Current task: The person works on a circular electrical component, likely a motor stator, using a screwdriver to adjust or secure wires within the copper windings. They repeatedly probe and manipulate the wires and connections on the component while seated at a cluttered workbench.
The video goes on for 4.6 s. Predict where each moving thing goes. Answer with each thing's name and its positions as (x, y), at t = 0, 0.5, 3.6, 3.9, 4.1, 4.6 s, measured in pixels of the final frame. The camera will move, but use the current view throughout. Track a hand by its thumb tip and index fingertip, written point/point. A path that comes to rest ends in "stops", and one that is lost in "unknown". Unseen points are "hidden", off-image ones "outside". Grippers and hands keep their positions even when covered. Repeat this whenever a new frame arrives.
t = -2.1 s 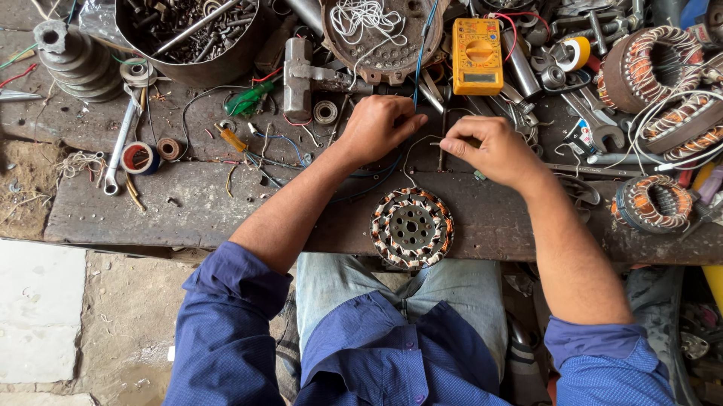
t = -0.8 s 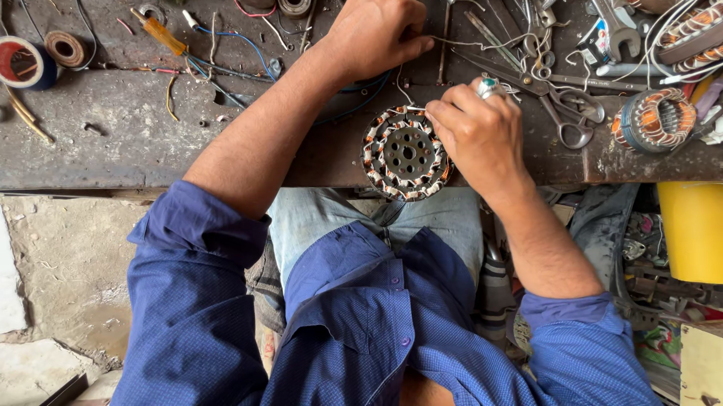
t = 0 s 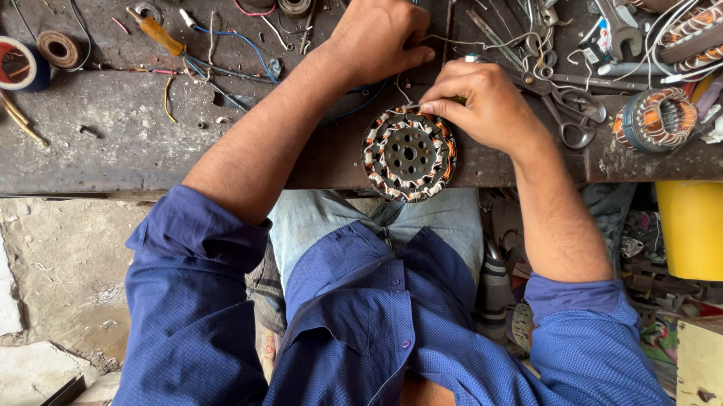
right hand: (423, 109)/(424, 103) (418, 107)/(422, 103) (321, 298)/(314, 271) (311, 286)/(307, 286) (311, 342)/(314, 340) (423, 256)/(414, 253)

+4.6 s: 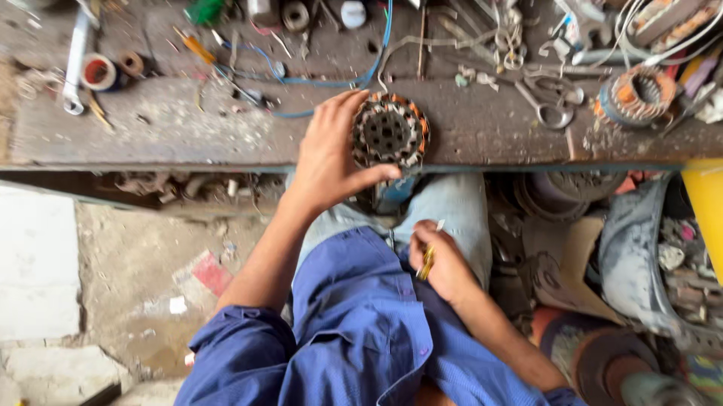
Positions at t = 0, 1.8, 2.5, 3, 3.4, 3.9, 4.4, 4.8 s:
yellow-handled screwdriver: (427, 259) (432, 61) (427, 56) (429, 65) (426, 63) (417, 56) (440, 26) (440, 26)
left hand: (397, 167)/(358, 88) (402, 46)/(388, 47) (403, 50)/(390, 49) unknown
right hand: (420, 234)/(412, 232) (430, 46)/(437, 55) (421, 42)/(431, 61) (422, 52)/(433, 62) (421, 51)/(431, 65) (407, 67)/(407, 65) (430, 18)/(432, 26) (428, 18)/(433, 25)

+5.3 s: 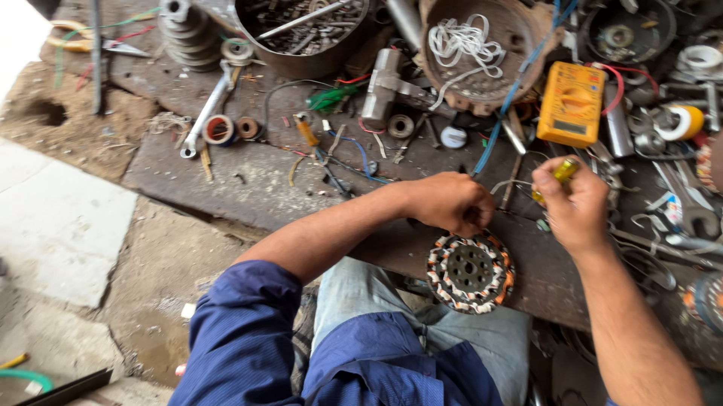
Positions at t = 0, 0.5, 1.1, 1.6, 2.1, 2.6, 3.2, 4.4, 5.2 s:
yellow-handled screwdriver: (551, 182) (558, 178) (540, 170) (520, 179) (529, 176) (573, 170) (572, 246) (563, 161) (548, 166)
left hand: (469, 233)/(473, 226) (475, 226)/(477, 217) (492, 159)/(493, 151) (491, 162)/(477, 156) (499, 164)/(478, 169) (491, 144)/(466, 157) (491, 184)/(471, 178) (470, 241)/(481, 236) (465, 234)/(474, 229)
right hand: (537, 173)/(540, 176) (554, 160)/(570, 142) (549, 173)/(550, 165) (509, 183)/(519, 169) (517, 182)/(525, 164) (560, 164)/(567, 161) (541, 219)/(553, 234) (541, 147)/(561, 156) (525, 158)/(544, 166)

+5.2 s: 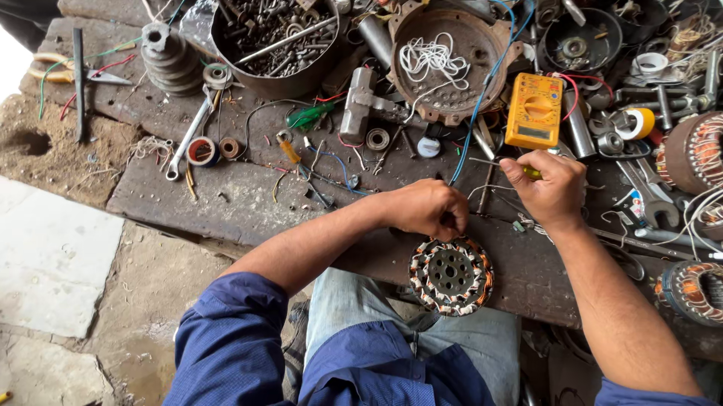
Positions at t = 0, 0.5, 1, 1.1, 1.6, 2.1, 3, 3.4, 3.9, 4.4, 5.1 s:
yellow-handled screwdriver: (522, 169) (514, 176) (536, 171) (545, 171) (512, 271) (532, 264) (499, 261) (506, 259) (509, 256) (507, 257) (513, 260)
left hand: (448, 238)/(456, 234) (452, 235)/(457, 230) (455, 239)/(454, 230) (455, 237)/(456, 230) (453, 235)/(453, 226) (453, 237)/(457, 229) (460, 193)/(454, 187) (459, 207)/(456, 199) (455, 241)/(461, 235) (454, 244)/(455, 235) (454, 248)/(457, 238)
right hand: (500, 162)/(519, 170) (493, 167)/(513, 174) (514, 159)/(530, 173) (527, 157)/(543, 172) (497, 253)/(509, 262) (522, 244)/(528, 254) (490, 260)/(499, 253) (492, 258)/(499, 250) (499, 256)/(507, 242) (499, 257)/(507, 245) (509, 261)/(515, 252)

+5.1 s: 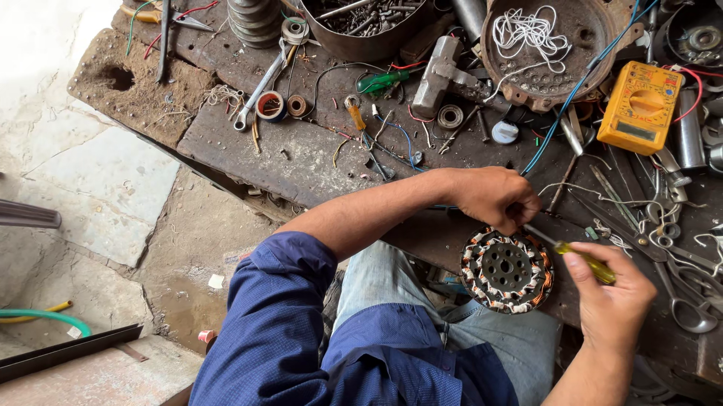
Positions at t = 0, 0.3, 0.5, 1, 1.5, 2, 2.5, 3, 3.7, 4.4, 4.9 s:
yellow-handled screwdriver: (574, 256) (599, 259) (582, 258) (585, 248) (576, 261) (564, 259) (559, 257) (558, 254) (558, 251) stops
left hand: (508, 233)/(513, 223) (534, 237)/(527, 225) (542, 232)/(529, 226) (543, 230)/(521, 230) (533, 211)/(542, 212) (543, 193)/(528, 186) (506, 230)/(502, 215) stops
right hand: (570, 255)/(579, 247) (593, 260)/(602, 253) (571, 259)/(581, 251) (580, 254)/(602, 245) (575, 265)/(581, 257) (549, 254)/(573, 254) (543, 253)/(567, 253) (542, 247)/(553, 239) (530, 241)/(553, 247) (530, 238)/(552, 245) (529, 235)/(549, 243)

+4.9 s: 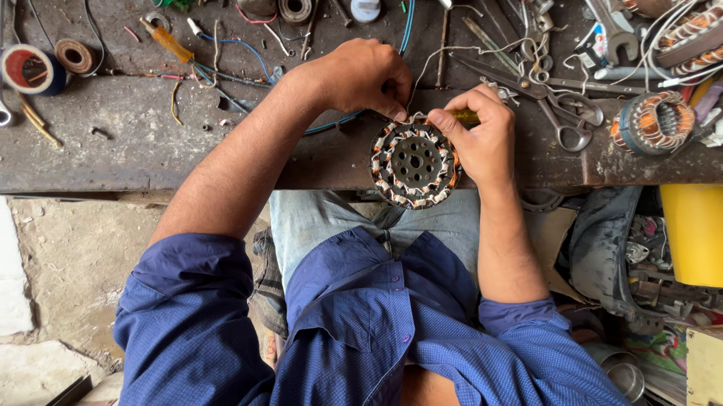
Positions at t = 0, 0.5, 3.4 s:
yellow-handled screwdriver: (456, 116) (460, 119) (472, 11)
right hand: (428, 114)/(449, 113) (430, 117)/(452, 112) (458, 12)/(459, 8)

